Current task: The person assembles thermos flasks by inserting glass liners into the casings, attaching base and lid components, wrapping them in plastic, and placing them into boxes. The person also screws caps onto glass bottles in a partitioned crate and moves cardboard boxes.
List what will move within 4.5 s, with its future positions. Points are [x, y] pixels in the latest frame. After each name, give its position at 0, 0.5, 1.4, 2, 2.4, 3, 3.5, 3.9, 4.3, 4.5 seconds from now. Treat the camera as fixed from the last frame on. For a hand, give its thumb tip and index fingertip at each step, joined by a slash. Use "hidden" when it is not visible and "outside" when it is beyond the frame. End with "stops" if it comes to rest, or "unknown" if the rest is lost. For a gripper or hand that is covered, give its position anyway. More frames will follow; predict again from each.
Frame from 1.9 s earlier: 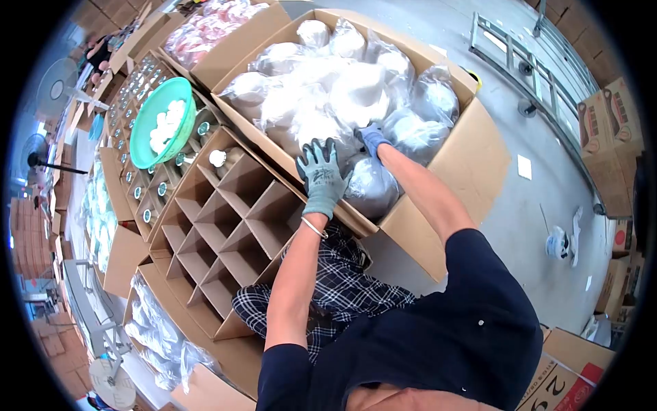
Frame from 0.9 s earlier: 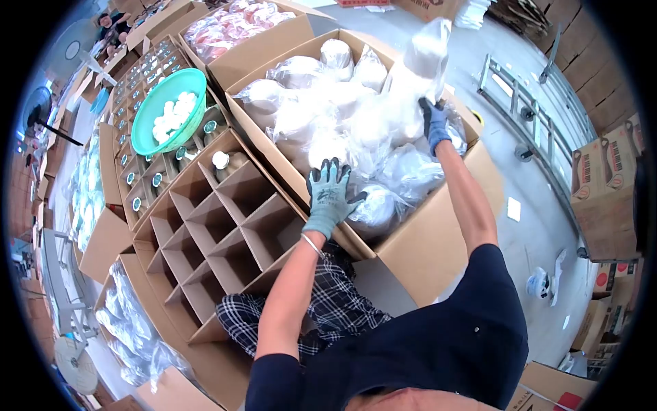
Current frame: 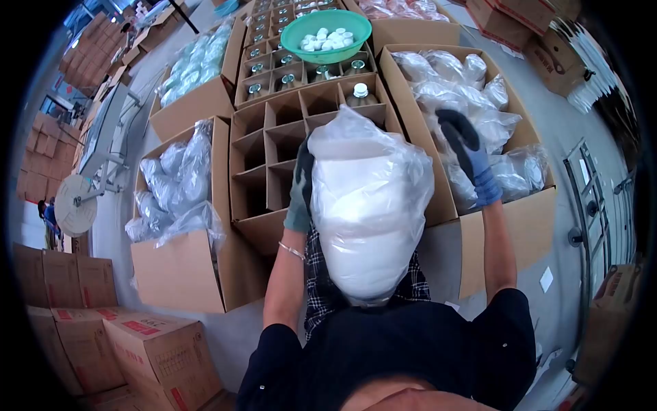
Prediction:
white thermos casing: [364, 216] [351, 214] [349, 219] [349, 219] [349, 219] [349, 219] [349, 219] [347, 224] [355, 229] [346, 232]
clear plastic bag: [368, 206] [348, 260] [348, 260] [348, 260] [348, 260] [348, 260] [348, 260] [348, 260] [348, 260] [347, 266]
beige round thermos base: [354, 149] [326, 138] [312, 92] [313, 100] [274, 83] [248, 167] [290, 121] [339, 149] [356, 156] [334, 164]
silvery glass liner: [361, 100] [361, 100] [360, 99] [359, 99] [337, 54] [336, 150] [342, 161] hidden hidden hidden
left hand: [319, 175]/[315, 153] [255, 171]/[271, 163] [297, 89]/[293, 83] [301, 106]/[312, 103] [306, 84]/[330, 70] [309, 176]/[319, 164] [267, 139]/[257, 120] [303, 142]/[319, 135] [338, 168]/[341, 141] [308, 160]/[326, 158]
right hand: [442, 133]/[437, 120] [341, 147]/[327, 126] [329, 72]/[328, 55] [356, 101]/[353, 86] [365, 102]/[345, 88] [357, 144]/[347, 118] [348, 126]/[340, 123] [373, 139]/[362, 133] [369, 129]/[351, 141] [365, 187]/[371, 163]

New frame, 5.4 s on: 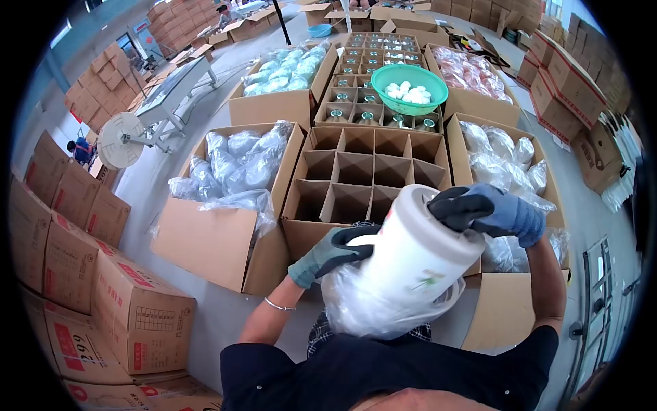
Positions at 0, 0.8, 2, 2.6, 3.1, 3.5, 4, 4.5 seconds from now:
white thermos casing: [406, 272] [383, 252] [545, 221] stops
clear plastic bag: [375, 308] [389, 243] [545, 220] stops
cardboard box with dividers: [368, 185] [368, 185] [378, 190] [369, 191] [388, 158] [422, 98] [521, 192] [507, 161]
white foam sheet: hidden hidden hidden hidden hidden hidden [599, 290] [591, 227]
left hand: [371, 253]/[377, 227] [423, 166]/[426, 145] [375, 188]/[371, 179] [317, 229]/[313, 223] [290, 197]/[279, 178] [191, 52]/[196, 27] unknown
right hand: [455, 226]/[439, 212] [432, 195]/[422, 175] [535, 235]/[537, 239] [471, 216]/[478, 196] [497, 185]/[502, 165] [618, 193]/[631, 176] unknown

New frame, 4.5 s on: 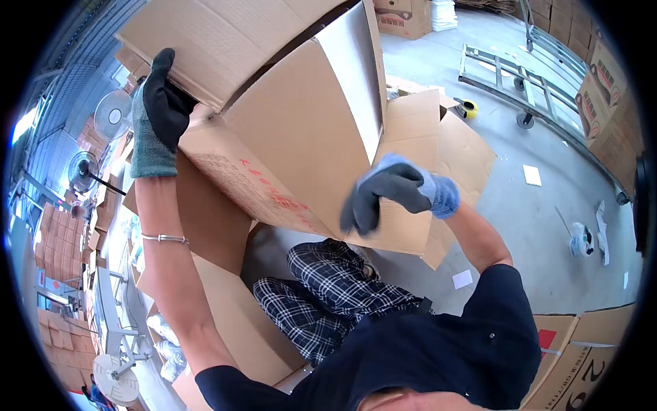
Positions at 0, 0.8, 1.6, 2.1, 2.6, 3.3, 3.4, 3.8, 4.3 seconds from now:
cardboard box with dividers: [293, 123] [298, 129] [367, 152] [331, 133] [378, 82] [476, 67] stops
white foam sheet: [354, 77] [344, 69] [541, 144] [462, 149] [518, 115] [490, 117] [447, 92] [353, 85] hidden
left hand: [177, 84]/[171, 55] [170, 37]/[189, 39] [339, 173]/[330, 151] [271, 137]/[280, 127] [318, 136]/[314, 119] [291, 207]/[290, 192] [251, 234]/[249, 223] [207, 324]/[196, 323] [224, 330]/[209, 327]
right hand: [380, 170]/[354, 172] [386, 45]/[370, 32] [512, 199]/[520, 185] [432, 206]/[436, 195] [511, 175]/[511, 163] [527, 159]/[523, 149] [495, 127]/[489, 119] [332, 117]/[329, 110] [329, 314]/[334, 305]

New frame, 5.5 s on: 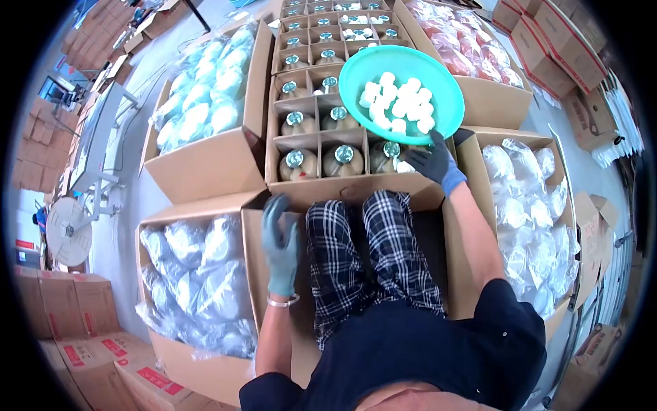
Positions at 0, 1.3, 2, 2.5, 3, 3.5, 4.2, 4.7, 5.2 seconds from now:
green basin of white caps: [401, 95] [365, 39] stops
small white cap: hidden hidden hidden [361, 140] [331, 152] [344, 152] stops
small white cap: hidden hidden hidden [307, 103] [290, 104] [293, 112] [296, 116] stops
small white cap: hidden hidden hidden hidden hidden [417, 118] [422, 105] [425, 107] [428, 110]
left hand: [293, 222]/[283, 202] [399, 155]/[397, 135] [406, 119]/[405, 102] [315, 105]/[299, 101] [304, 102]/[292, 99] [310, 115]/[302, 104] [340, 112]/[332, 101] [356, 111]/[343, 101] [300, 151]/[290, 142]
right hand: [431, 130]/[417, 139] [433, 158]/[433, 138] [431, 125]/[439, 115] [364, 150]/[355, 123] [328, 163]/[323, 147] [416, 130]/[409, 117] [410, 108]/[414, 103] [395, 85]/[410, 70] [396, 132]/[399, 116]

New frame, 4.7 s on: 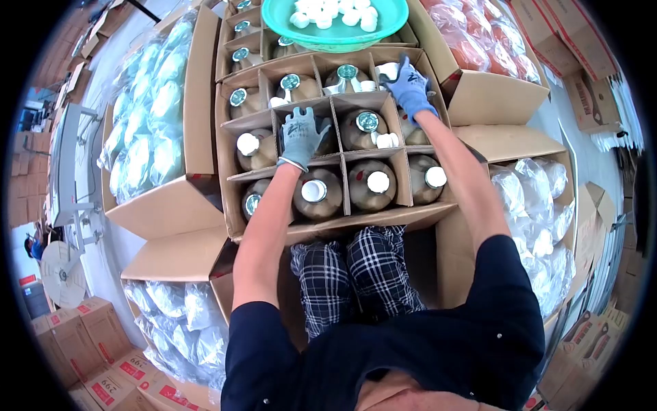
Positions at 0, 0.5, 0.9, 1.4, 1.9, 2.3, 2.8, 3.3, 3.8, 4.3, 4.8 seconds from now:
green basin of white caps: [335, 16] [335, 16] [335, 16] [335, 16] [335, 16] [335, 16] [330, 10] outside stops
small white cap: hidden [237, 207] [246, 199] [254, 204] stops
small white cap: hidden [382, 139] [360, 115] [366, 121] stops
small white cap: hidden hidden hidden [245, 83] [234, 85] [228, 90] [236, 96] stops
small white cap: hidden hidden hidden hidden hidden hidden [295, 65] [281, 79] [293, 83] stops
small white cap: hidden hidden hidden hidden hidden hidden [364, 43] [340, 68] [346, 70] stops
small white cap: hidden hidden hidden [388, 70] [404, 66] stops
small white cap: hidden hidden hidden hidden hidden hidden hidden hidden [369, 85] [389, 24] [390, 25]
left hand: [327, 125]/[309, 112] [258, 198]/[243, 187] [264, 199]/[253, 185] [278, 96]/[268, 83] [244, 87]/[230, 74] [246, 85]/[232, 79] [323, 70]/[315, 55] [297, 79]/[283, 69] [305, 85]/[292, 64] stops
right hand: [381, 82]/[402, 58] [383, 148]/[387, 122] [346, 126]/[350, 104] [382, 75]/[382, 51] [387, 67]/[394, 52] [401, 90]/[382, 77] [368, 53]/[363, 32] [328, 80]/[326, 65] [370, 88]/[368, 70] [387, 27]/[395, 20] [380, 19]/[383, 18]

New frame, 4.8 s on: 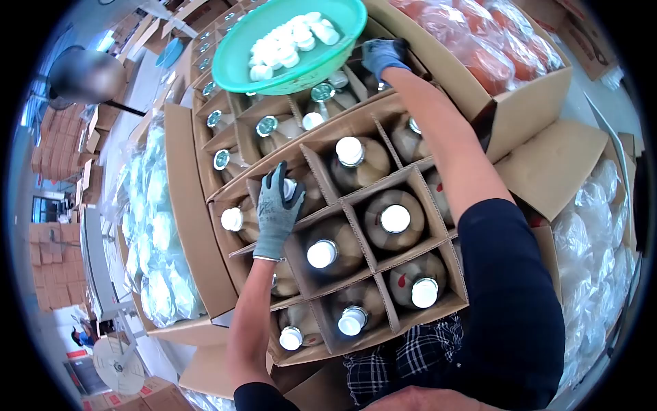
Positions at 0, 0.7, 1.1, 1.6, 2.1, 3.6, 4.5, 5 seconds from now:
left hand: [299, 189]/[283, 163] [225, 298]/[214, 297] [255, 362]/[241, 359] outside outside outside outside outside
right hand: [365, 54]/[368, 50] [472, 105]/[492, 94] [510, 183]/[519, 160] [491, 318]/[498, 295] [467, 333]/[467, 311] outside outside outside

